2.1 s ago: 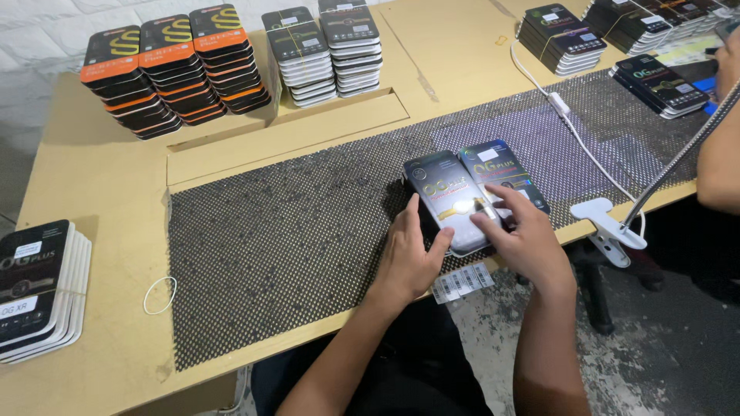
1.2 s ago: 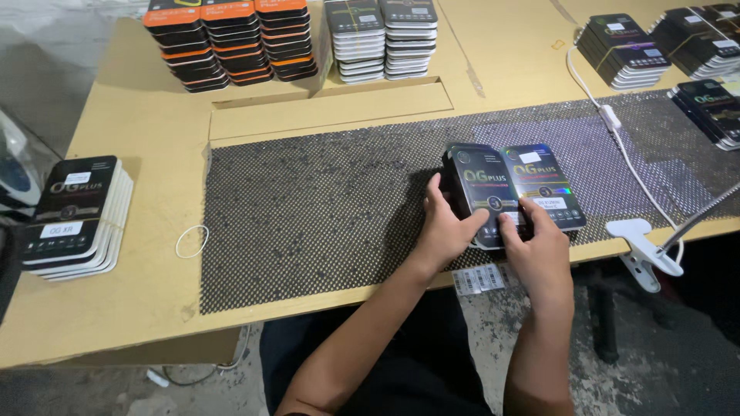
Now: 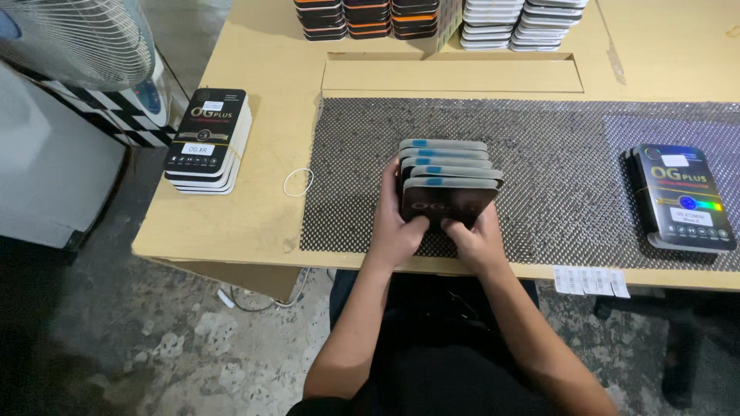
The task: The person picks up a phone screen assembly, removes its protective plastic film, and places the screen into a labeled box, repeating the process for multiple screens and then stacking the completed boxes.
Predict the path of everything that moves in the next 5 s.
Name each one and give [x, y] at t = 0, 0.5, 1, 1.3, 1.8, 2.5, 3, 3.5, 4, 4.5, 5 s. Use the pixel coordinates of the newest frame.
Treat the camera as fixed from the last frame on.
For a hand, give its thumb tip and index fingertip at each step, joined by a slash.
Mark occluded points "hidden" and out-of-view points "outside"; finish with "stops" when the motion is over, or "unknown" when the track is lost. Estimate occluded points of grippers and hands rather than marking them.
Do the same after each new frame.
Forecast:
stack of black OG Plus screen protector packs: [447, 185] [453, 181] [449, 183] [450, 184] [447, 183] [449, 180] [451, 188] [456, 194] [434, 201] [448, 188] [450, 188]
white rubber band: [298, 183] [298, 183] [298, 183] [298, 183] [298, 183] [325, 237] [359, 305] [591, 299] [418, 202] [425, 209] [426, 219]
left hand: [420, 220]/[403, 155] [428, 221]/[414, 158] [420, 222]/[416, 172] [445, 224]/[411, 176] [433, 227]/[406, 174] [441, 220]/[412, 172] [449, 224]/[418, 178] [449, 234]/[421, 180] [455, 233]/[418, 178] [456, 230]/[384, 158] [453, 233]/[391, 151]
right hand: [443, 223]/[451, 199] [453, 221]/[463, 193] [447, 224]/[456, 198] [458, 226]/[466, 189] [296, 277]/[283, 251] [290, 202]/[282, 197] [356, 301]/[346, 289] [578, 352]/[575, 308] [425, 224]/[423, 181] [470, 217]/[459, 152] [452, 228]/[460, 168]

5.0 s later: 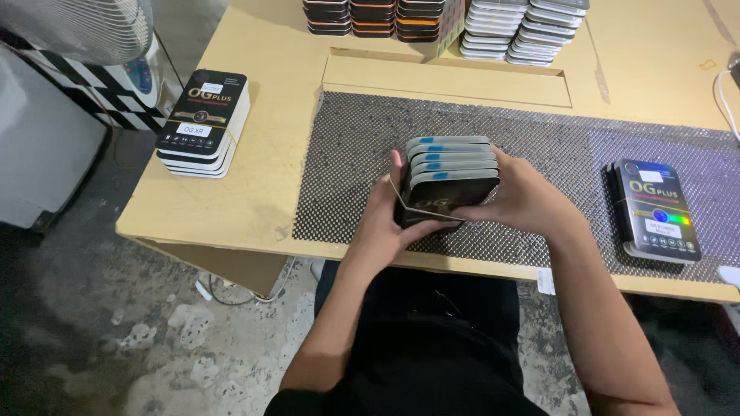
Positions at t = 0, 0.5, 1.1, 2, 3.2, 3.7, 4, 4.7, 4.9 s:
stack of black OG Plus screen protector packs: [449, 181] [447, 182] [451, 180] [445, 182] [539, 195] [678, 207] [697, 189] [701, 191] [695, 187]
white rubber band: [423, 211] [423, 216] [431, 215] [442, 214] [530, 221] [684, 208] [703, 190] [711, 188] [702, 182]
left hand: [449, 226]/[394, 141] [404, 237]/[398, 185] [457, 213]/[407, 149] [446, 216]/[404, 160] [527, 206]/[515, 175] [694, 220]/[653, 212] [715, 198]/[657, 207] outside/[649, 184] [723, 208]/[640, 178]
right hand: [449, 220]/[459, 163] [448, 219]/[456, 164] [449, 222]/[456, 160] [464, 206]/[456, 170] [557, 226]/[602, 184] [695, 206]/[684, 217] [719, 199]/[710, 184] outside/[715, 188] outside/[707, 183]

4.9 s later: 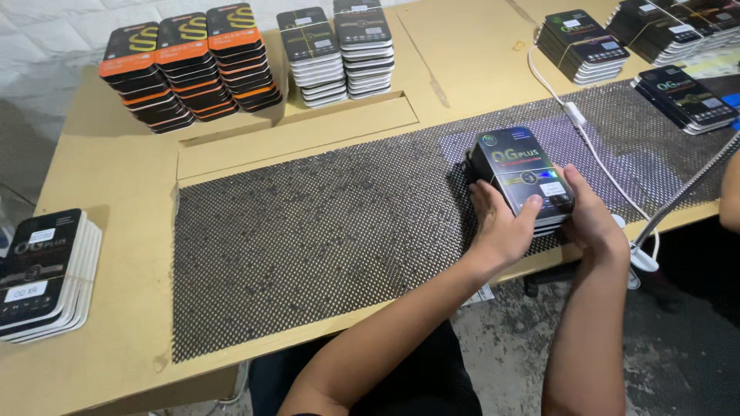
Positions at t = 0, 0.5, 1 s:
left hand: [535, 197]/[478, 182] [492, 126]/[463, 121] [490, 135]/[492, 135]
right hand: [566, 165]/[534, 166] [609, 175]/[565, 165] [587, 188]/[560, 179]

